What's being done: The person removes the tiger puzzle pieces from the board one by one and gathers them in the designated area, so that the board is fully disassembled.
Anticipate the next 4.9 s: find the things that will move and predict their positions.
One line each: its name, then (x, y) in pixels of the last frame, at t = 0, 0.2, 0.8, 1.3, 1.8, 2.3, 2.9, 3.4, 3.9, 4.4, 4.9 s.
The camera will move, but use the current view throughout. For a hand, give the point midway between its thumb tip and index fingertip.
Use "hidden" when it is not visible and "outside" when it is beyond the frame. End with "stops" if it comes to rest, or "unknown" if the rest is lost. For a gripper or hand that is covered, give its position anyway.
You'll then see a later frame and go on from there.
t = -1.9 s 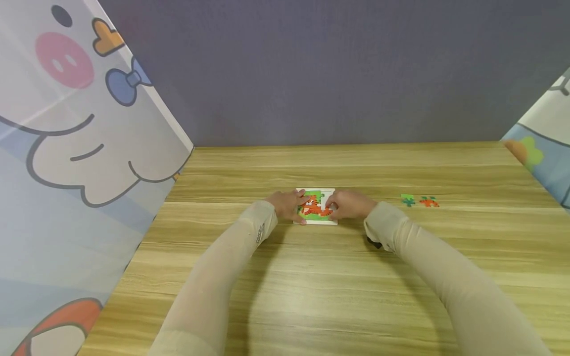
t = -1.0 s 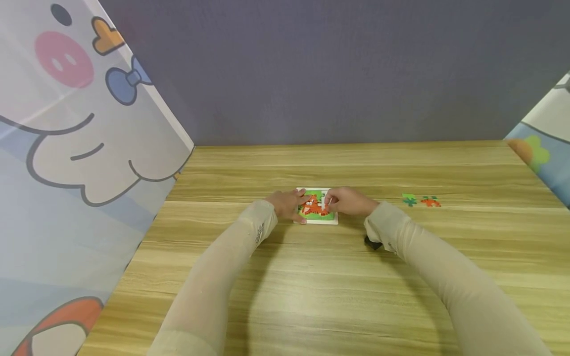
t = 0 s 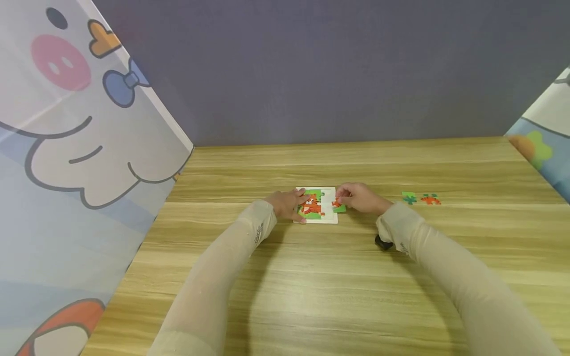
orange and green corner puzzle piece: (339, 207) (343, 207) (358, 204) (373, 203) (392, 202) (418, 201) (440, 196) (449, 195) stops
right hand: (339, 202) (342, 202) (358, 198) (375, 195) (395, 194) (422, 193) (443, 189) (456, 188) (466, 186) (466, 190) (465, 196)

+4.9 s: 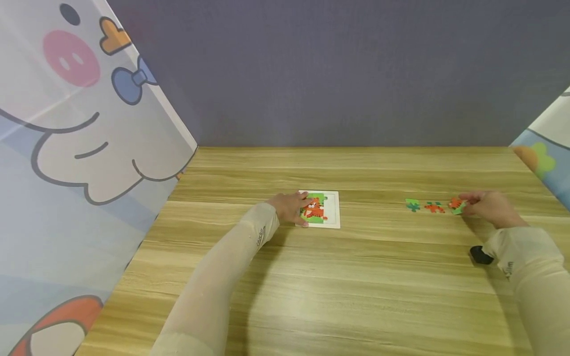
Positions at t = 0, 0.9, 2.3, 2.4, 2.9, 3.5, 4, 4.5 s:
right hand: (469, 206) (453, 199) (337, 198) (335, 199) (328, 201) (327, 202) (323, 200) (320, 194)

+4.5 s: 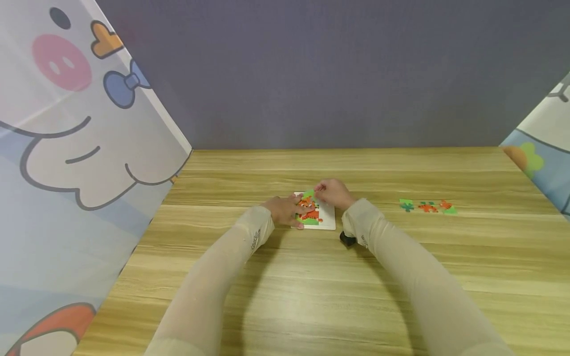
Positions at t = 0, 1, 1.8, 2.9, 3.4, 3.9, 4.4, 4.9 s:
mostly green edge puzzle piece: (308, 197) (344, 197) (387, 207) (408, 219) (412, 222) stops
right hand: (315, 196) (354, 196) (398, 206) (423, 220) (425, 225) (425, 226) (406, 213) (364, 208)

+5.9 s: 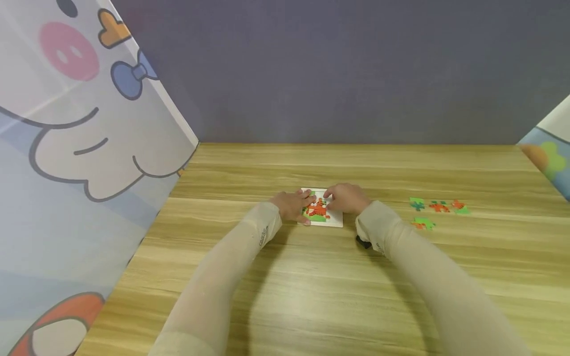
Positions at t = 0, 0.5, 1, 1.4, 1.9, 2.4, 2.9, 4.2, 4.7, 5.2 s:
orange tiger center puzzle piece: (320, 206) (320, 206) (318, 205) (319, 205) (319, 205) (319, 204) (320, 206) (323, 205) (348, 209) (375, 214)
right hand: (327, 204) (321, 203) (320, 205) (320, 205) (323, 203) (323, 201) (323, 201) (326, 199) (348, 201) (376, 204)

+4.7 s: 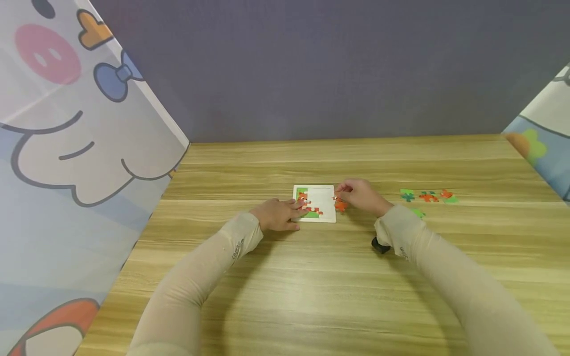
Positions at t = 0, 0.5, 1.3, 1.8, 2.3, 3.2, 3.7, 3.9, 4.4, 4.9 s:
orange tiger center puzzle piece: (340, 203) (367, 206) (397, 209) (417, 211) (431, 209) (440, 211) (441, 211) (441, 211) (438, 212) hidden
right hand: (339, 195) (367, 196) (400, 202) (423, 203) (438, 207) (453, 207) (453, 209) (453, 210) (447, 213) unknown

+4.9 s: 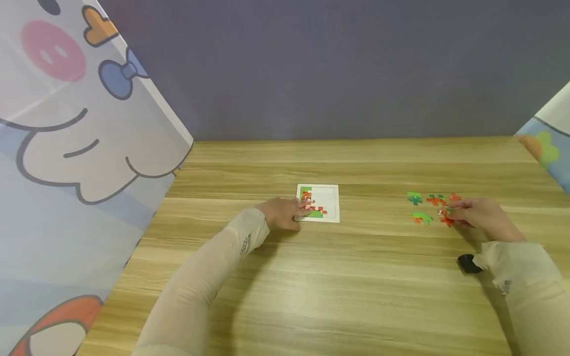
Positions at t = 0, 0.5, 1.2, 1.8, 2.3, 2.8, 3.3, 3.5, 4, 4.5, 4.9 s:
green and orange edge puzzle piece: (317, 213) (317, 213) (317, 213) (317, 213) (314, 213) (314, 213) (314, 213) (316, 210) (331, 209) (350, 211) (365, 211)
left hand: (307, 223) (307, 223) (302, 217) (304, 217) (307, 209) stops

